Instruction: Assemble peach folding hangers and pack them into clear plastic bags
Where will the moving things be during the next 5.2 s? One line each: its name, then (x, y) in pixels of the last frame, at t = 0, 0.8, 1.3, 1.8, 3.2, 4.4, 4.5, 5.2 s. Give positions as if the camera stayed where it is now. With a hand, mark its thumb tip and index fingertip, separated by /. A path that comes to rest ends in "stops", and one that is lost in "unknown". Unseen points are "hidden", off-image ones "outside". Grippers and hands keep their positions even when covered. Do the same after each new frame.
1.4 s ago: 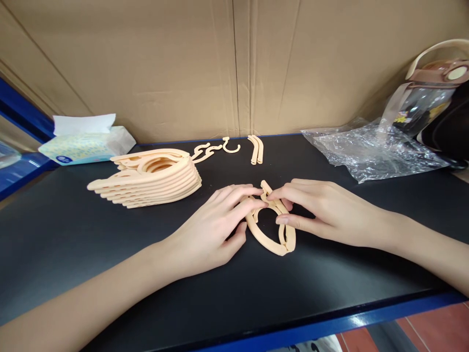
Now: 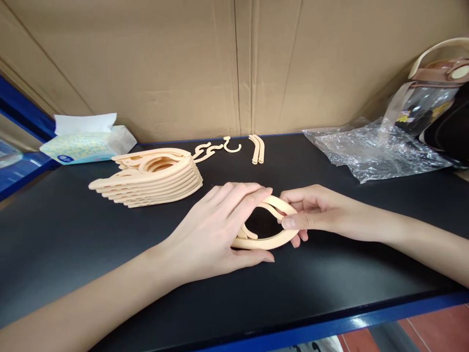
peach folding hanger: (262, 223) (167, 117) (150, 154) (151, 157) (146, 159) stops
peach hanger hook: (231, 146) (231, 146) (231, 146) (231, 146) (231, 146) (231, 146) (231, 146) (265, 177)
short notched peach hanger piece: (210, 152) (210, 152) (210, 152) (210, 152) (210, 152) (210, 152) (210, 152) (230, 177)
long curved peach hanger arm: (256, 148) (256, 148) (256, 148) (256, 148) (256, 148) (256, 148) (256, 148) (277, 156)
long curved peach hanger arm: (262, 147) (262, 147) (262, 147) (262, 147) (262, 147) (262, 147) (262, 147) (279, 151)
left hand: (270, 257)/(269, 194) (193, 150)/(187, 86) (167, 162)/(168, 136) (171, 165)/(168, 143) (246, 231)/(260, 196) (238, 187)/(239, 161) (241, 171)/(238, 148) (281, 200)/(262, 175)
right hand: (281, 228)/(285, 230) (282, 187)/(279, 210) (278, 198)/(277, 212) (278, 203)/(278, 216) (277, 206)/(276, 217) (269, 166)/(263, 156) (261, 160)/(255, 147) (281, 169)/(273, 163)

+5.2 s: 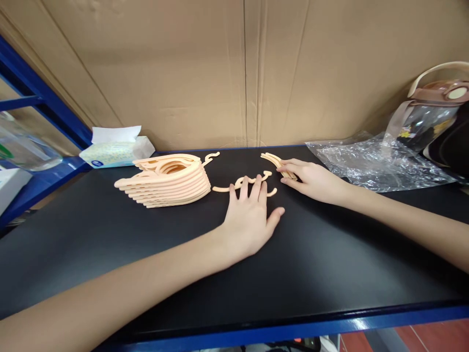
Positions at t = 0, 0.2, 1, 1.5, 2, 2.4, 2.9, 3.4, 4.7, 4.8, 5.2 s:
peach hanger hook: (267, 186) (271, 206) (268, 214) (268, 214) (268, 214) (268, 214) (267, 216) (278, 176) (269, 188) (269, 188) (266, 192)
short notched peach hanger piece: (235, 184) (236, 200) (245, 197) (247, 202) (245, 195) (243, 194) (242, 193) (250, 190) (235, 197) stops
short notched peach hanger piece: (210, 157) (210, 157) (224, 170) (255, 196) (251, 187) (248, 185) (247, 186) (250, 185) (244, 187) stops
long curved peach hanger arm: (278, 167) (277, 169) (274, 169) (272, 168) (275, 168) (269, 180) stops
long curved peach hanger arm: (281, 162) (279, 165) (277, 165) (276, 165) (278, 164) (271, 175) stops
left hand: (281, 208)/(265, 184) (286, 239)/(271, 204) (239, 214)/(252, 191) (245, 210)/(256, 200) (243, 198)/(254, 188) (239, 196)/(249, 188) (237, 196)/(249, 186) (251, 206)/(260, 191) (267, 228)/(282, 219) (266, 228)/(282, 219) (266, 228)/(273, 224)
right hand: (282, 179)/(275, 173) (279, 181)/(271, 176) (245, 169)/(233, 171) (262, 201)/(250, 200) (279, 179)/(274, 174) (285, 185)/(277, 183) (277, 207)/(272, 205) (278, 189)/(283, 195) (270, 198)/(261, 194) (270, 200)/(257, 186) (269, 206)/(254, 177)

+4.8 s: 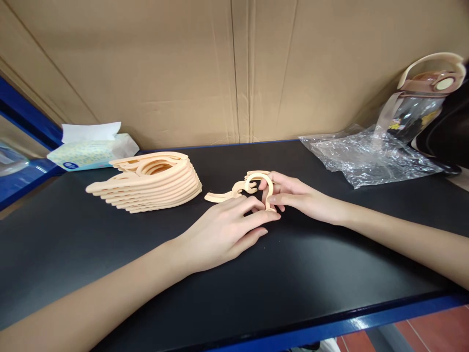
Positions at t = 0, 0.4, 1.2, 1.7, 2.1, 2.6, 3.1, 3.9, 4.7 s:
peach hanger hook: (264, 186) (261, 190) (273, 194) (283, 170) (281, 172) (280, 189) (280, 190) (297, 187) (301, 180)
short notched peach hanger piece: (228, 197) (228, 197) (228, 197) (228, 197) (226, 198) (225, 204) (218, 209) (213, 210) (204, 209)
short notched peach hanger piece: (237, 187) (237, 187) (237, 187) (237, 187) (237, 187) (233, 199) (234, 198) (236, 199) (241, 196)
long curved peach hanger arm: (261, 177) (261, 177) (261, 177) (261, 177) (275, 184) (281, 209) stops
long curved peach hanger arm: (264, 172) (264, 172) (264, 172) (264, 172) (276, 176) (280, 199) (280, 201) (277, 201) (276, 194)
left hand: (262, 229)/(279, 219) (262, 229)/(270, 224) (265, 229)/(270, 229) (261, 227)/(277, 212) (263, 227)/(273, 218) (260, 221)/(261, 215) (256, 215)/(267, 214) (247, 211)/(263, 214) (253, 213)/(236, 223)
right hand: (265, 199)/(251, 184) (265, 206)/(248, 174) (262, 195)/(280, 217) (277, 164)/(271, 180) (274, 169)/(276, 185) (272, 182)/(295, 201) (273, 182)/(295, 195) (270, 180)/(288, 204) (278, 165)/(283, 195)

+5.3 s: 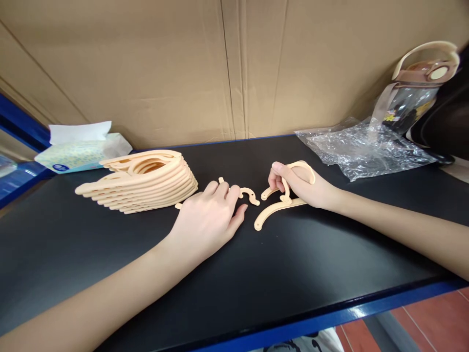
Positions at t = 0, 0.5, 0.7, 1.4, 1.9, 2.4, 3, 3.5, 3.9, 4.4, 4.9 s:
short notched peach hanger piece: (198, 205) (208, 201) (212, 200) (224, 195) (226, 196) (230, 192) (231, 191) (233, 192) (233, 194) (237, 198) (231, 202)
short notched peach hanger piece: (240, 192) (241, 191) (241, 191) (243, 189) (243, 190) (246, 188) (246, 188) (246, 189) (247, 188) (250, 190) (252, 194)
left hand: (238, 202)/(232, 197) (222, 193)/(218, 188) (216, 195)/(216, 194) (215, 198)/(224, 195) (222, 197)/(233, 190) (230, 195)/(234, 186) (230, 193)/(230, 190) (230, 195)/(231, 193) (229, 198)/(229, 198) (232, 200)/(238, 203) (233, 201)/(244, 200)
right hand: (272, 162)/(278, 192) (271, 164)/(281, 193) (271, 164)/(282, 194) (269, 167)/(279, 193) (267, 169)/(278, 193) (267, 170)/(280, 193) (267, 170)/(280, 192) (266, 170)/(280, 192) (267, 170)/(279, 191) (267, 171)/(279, 191) (267, 177)/(273, 196)

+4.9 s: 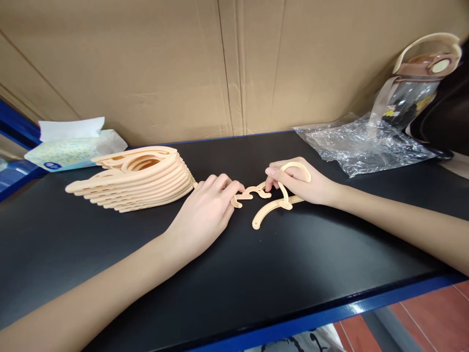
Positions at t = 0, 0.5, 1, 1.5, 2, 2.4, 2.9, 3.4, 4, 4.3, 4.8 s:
peach hanger hook: (292, 178) (294, 179) (294, 181) (296, 190) (295, 191) (295, 192) (296, 192) (297, 188) (295, 173) (291, 175) (282, 175)
short notched peach hanger piece: (228, 199) (233, 202) (239, 199) (234, 195) (236, 194) (241, 198) (242, 197) (221, 202) (225, 200) stops
long curved peach hanger arm: (272, 205) (272, 205) (272, 205) (272, 205) (272, 205) (272, 205) (272, 205) (269, 211) (285, 230) (282, 230) (283, 222)
left hand: (230, 198)/(241, 198) (232, 203)/(252, 198) (233, 199)/(241, 198) (228, 196)/(236, 191) (230, 196)/(244, 187) (237, 197)/(248, 193) (245, 202)/(248, 187) (262, 226)/(276, 209) (254, 222)/(269, 217) (252, 217)/(269, 212) (254, 214)/(270, 208)
right hand: (264, 173)/(271, 193) (266, 174)/(269, 196) (265, 175)/(269, 197) (266, 182)/(271, 204) (265, 187)/(271, 205) (264, 188)/(270, 205) (264, 189)/(269, 205) (269, 179)/(274, 204) (266, 167)/(279, 185) (267, 168)/(276, 178) (266, 172)/(257, 167)

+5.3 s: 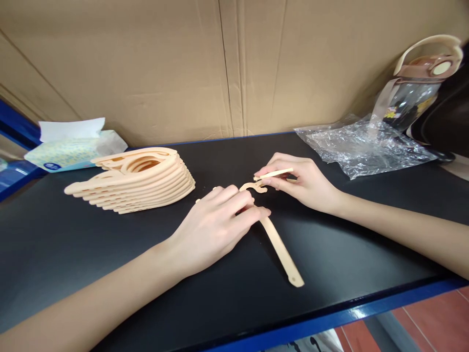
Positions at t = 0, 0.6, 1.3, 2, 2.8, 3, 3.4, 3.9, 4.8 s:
peach hanger hook: (274, 175) (272, 177) (266, 184) (265, 190) (264, 195) stops
long curved peach hanger arm: (278, 243) (258, 241) (255, 245) (254, 247) (252, 249) stops
left hand: (257, 215)/(263, 213) (257, 223)/(269, 223) (268, 248)/(271, 232) (266, 243)/(271, 234) (265, 241)/(269, 236) stops
right hand: (264, 180)/(255, 179) (262, 186)/(253, 185) (259, 193)/(253, 194) (259, 196)/(254, 197) stops

